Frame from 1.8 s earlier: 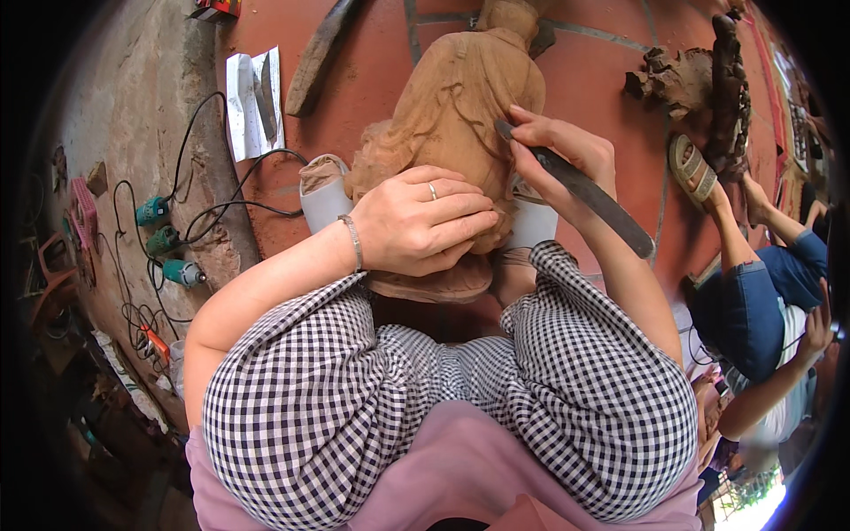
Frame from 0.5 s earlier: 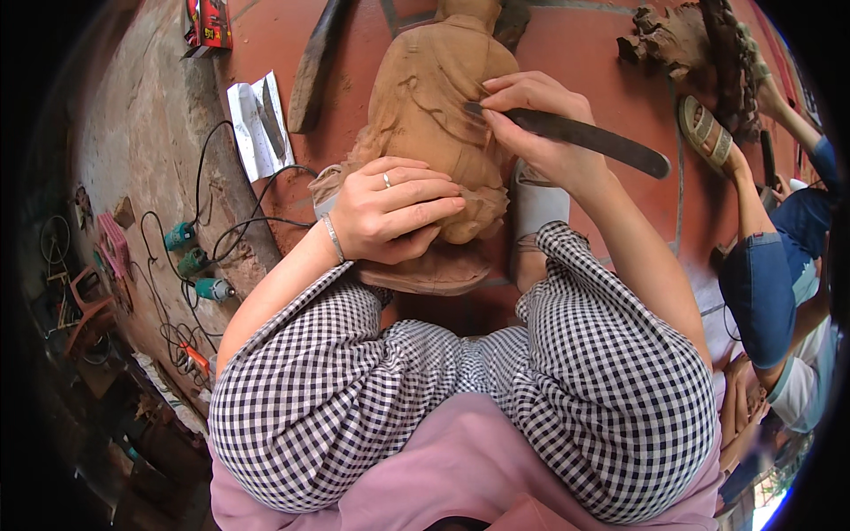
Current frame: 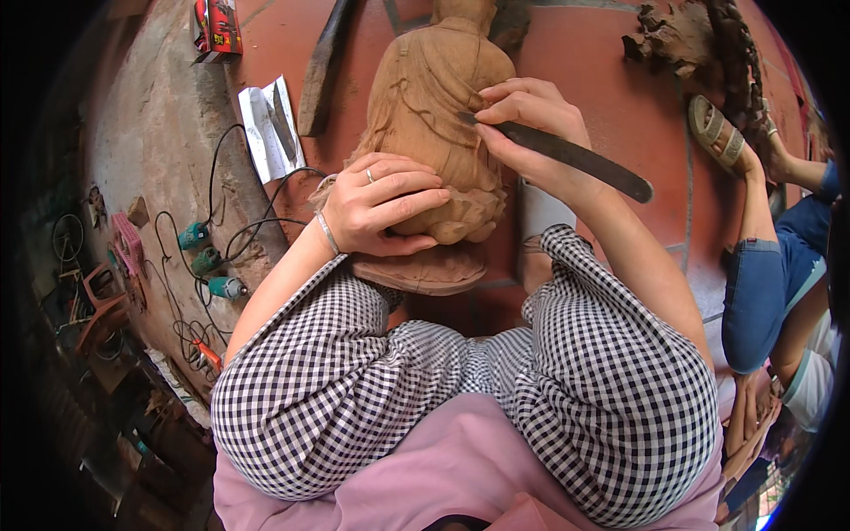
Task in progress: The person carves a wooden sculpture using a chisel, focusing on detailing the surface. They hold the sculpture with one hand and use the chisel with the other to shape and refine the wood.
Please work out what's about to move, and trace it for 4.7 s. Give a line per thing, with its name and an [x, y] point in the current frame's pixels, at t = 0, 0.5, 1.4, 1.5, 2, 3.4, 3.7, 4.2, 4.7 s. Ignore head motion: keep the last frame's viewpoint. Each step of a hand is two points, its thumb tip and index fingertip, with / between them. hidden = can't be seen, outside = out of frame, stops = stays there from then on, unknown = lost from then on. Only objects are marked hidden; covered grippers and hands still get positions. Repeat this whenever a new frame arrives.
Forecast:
flat metal chisel blade: [558, 151] [554, 161] [552, 168] [558, 174] [558, 164] [556, 166] [560, 175] stops
left hand: [429, 234]/[444, 193] [413, 231]/[426, 182] [412, 226]/[427, 180] [412, 226]/[427, 181] [413, 228]/[427, 183] [419, 228]/[433, 183] stops
right hand: [485, 133]/[485, 120] [490, 141]/[491, 130] [483, 141]/[493, 136] [490, 141]/[500, 136] [485, 142]/[494, 136] [500, 145]/[513, 143] stops

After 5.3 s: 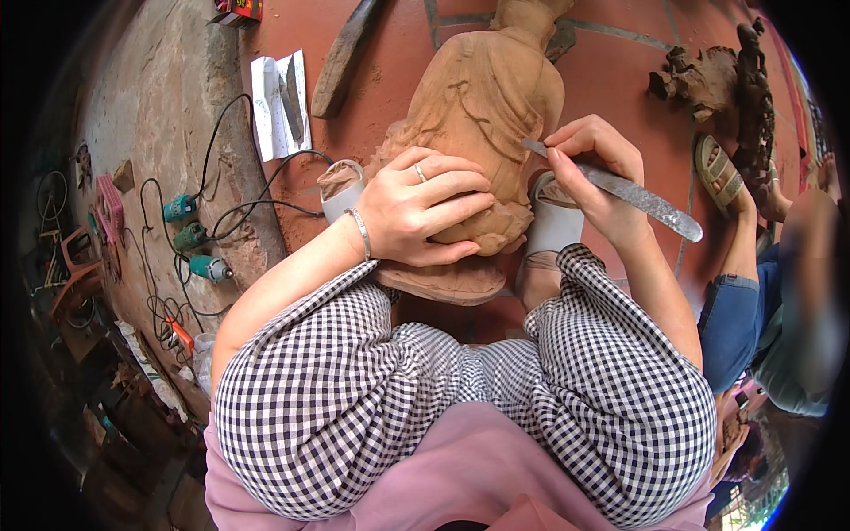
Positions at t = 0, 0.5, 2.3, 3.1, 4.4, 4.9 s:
flat metal chisel blade: [614, 186] [610, 172] [598, 75] [584, 89] [604, 102] [605, 92]
left hand: [464, 237]/[485, 198] [465, 236]/[486, 198] [502, 243]/[512, 204] [501, 243]/[514, 203] unknown
right hand: [551, 157]/[558, 157] [547, 150]/[554, 138] [537, 124]/[537, 107] [524, 127]/[527, 110] [533, 132]/[535, 123] [532, 121]/[536, 112]

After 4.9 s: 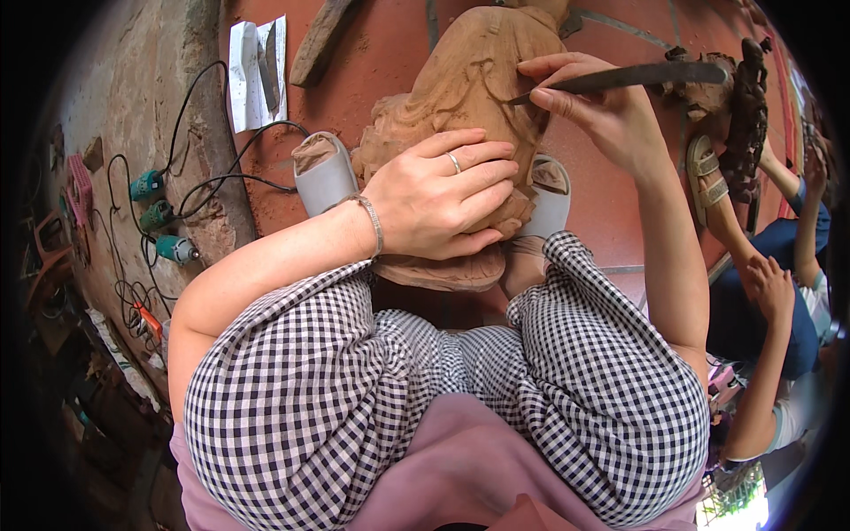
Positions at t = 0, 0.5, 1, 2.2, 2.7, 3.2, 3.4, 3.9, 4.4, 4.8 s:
carved wooden Buddha statue: [467, 117] [469, 114] [470, 113] [518, 136] [491, 131] [495, 116] [483, 116] [487, 119] [495, 116] [503, 132]
flat metal chisel blade: [616, 78] [618, 71] [603, 47] [763, 267] [736, 410] [730, 449] [703, 439] [672, 384] [627, 263] [613, 249]
left hand: [490, 226]/[504, 184] [494, 227]/[508, 185] [495, 227]/[509, 185] [446, 212]/[510, 211] [375, 235]/[425, 138] [415, 194]/[435, 118] [416, 187]/[433, 114] [430, 200]/[444, 126] [448, 208]/[474, 146] [490, 238]/[498, 174]
right hand: [536, 99]/[540, 90] [531, 88]/[531, 79] [525, 76]/[524, 62] [723, 225]/[724, 216] [682, 421]/[705, 411] [718, 443]/[727, 439] [713, 420]/[714, 421] [652, 359]/[657, 352] [604, 223]/[600, 212] [597, 204]/[595, 199]

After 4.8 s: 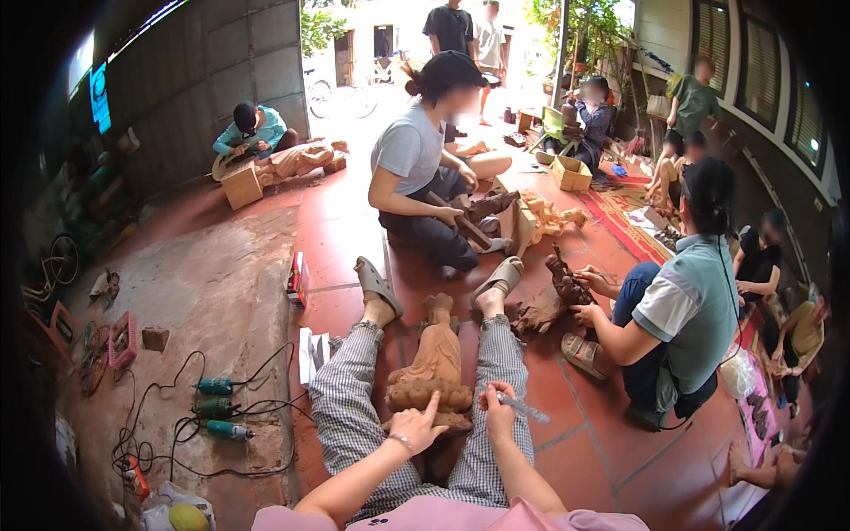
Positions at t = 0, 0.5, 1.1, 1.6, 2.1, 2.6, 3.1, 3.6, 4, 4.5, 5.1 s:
carved wooden Buddha statue: [433, 369] [437, 360] [433, 361] [431, 362] [430, 353] [420, 331] [423, 326] [430, 327] [443, 340] [425, 368] [383, 404]
flat metal chisel blade: [515, 405] [504, 418] [502, 416] [502, 416] [505, 418] [503, 421] [498, 423] [502, 422] [508, 418] [502, 418] [522, 417]
left hand: [444, 425]/[437, 389] [403, 407]/[399, 388] [403, 408]/[399, 388] [403, 408]/[400, 389] [354, 369]/[350, 357] [341, 357]/[343, 346] [332, 359]/[336, 343] [335, 398]/[340, 389] [341, 428]/[340, 417] [466, 490]/[488, 496] outside
right hand: [490, 386]/[490, 386] [480, 398]/[482, 396] [479, 400]/[482, 397] [478, 400]/[481, 398] [482, 400]/[483, 398] [479, 405]/[482, 402] [475, 406]/[478, 404] [477, 404]/[480, 402] [487, 401]/[488, 399] [479, 402]/[479, 399] [495, 393]/[495, 392]

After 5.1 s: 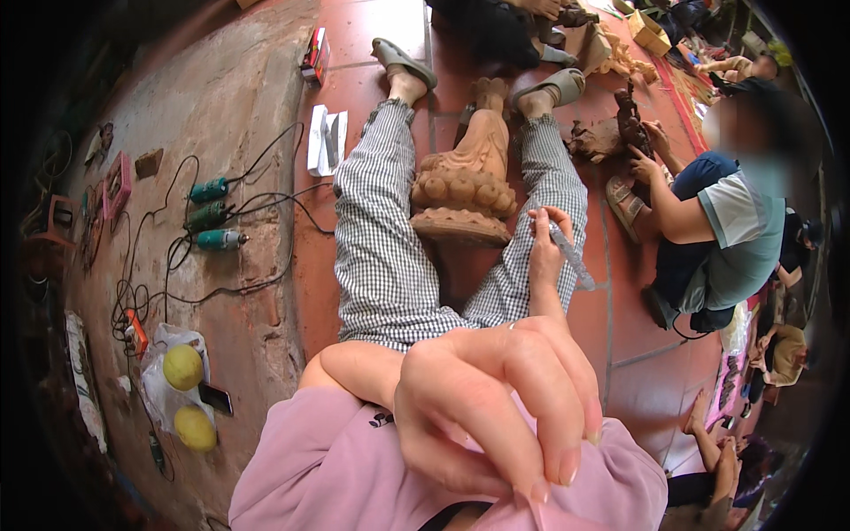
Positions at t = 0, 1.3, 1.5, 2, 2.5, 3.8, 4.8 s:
carved wooden Buddha statue: [469, 173] [465, 144] [465, 147] [468, 151] [474, 150] [489, 168] [482, 159]
flat metal chisel blade: [564, 250] [551, 193] [554, 188] [559, 195] [563, 202] [575, 198] [551, 188]
left hand: [517, 504]/[519, 507] [528, 248]/[523, 244] [538, 252]/[534, 246] [519, 255]/[521, 234] [512, 248]/[514, 227] [459, 203]/[453, 184] [465, 202]/[457, 184]
right hand: [542, 211]/[541, 210] [519, 180]/[520, 179] [519, 176]/[521, 176] [530, 179]/[531, 178] [533, 186]/[534, 182] [559, 174]/[541, 188] [508, 185]/[513, 186]

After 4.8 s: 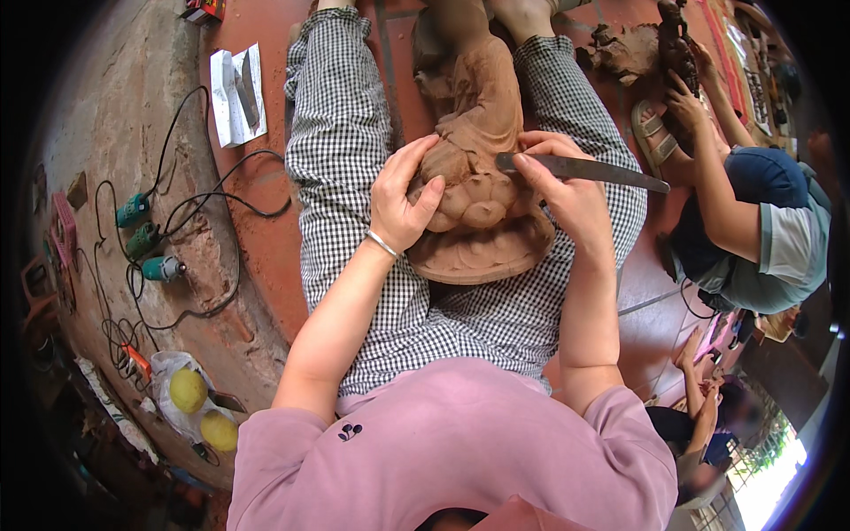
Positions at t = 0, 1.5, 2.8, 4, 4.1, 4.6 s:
carved wooden Buddha statue: [475, 159] [479, 159] [474, 154] [463, 146] stops
flat metal chisel blade: [584, 169] [589, 135] [579, 151] [555, 148] [561, 149] [553, 145]
left hand: [446, 180]/[431, 140] [439, 179]/[426, 138] [436, 177]/[426, 137] [432, 136]/[427, 125] stops
right hand: [517, 157]/[522, 151] [530, 140]/[526, 138] [507, 134]/[510, 132] [489, 132]/[496, 132] [492, 132]/[497, 132] [492, 132]/[497, 121]

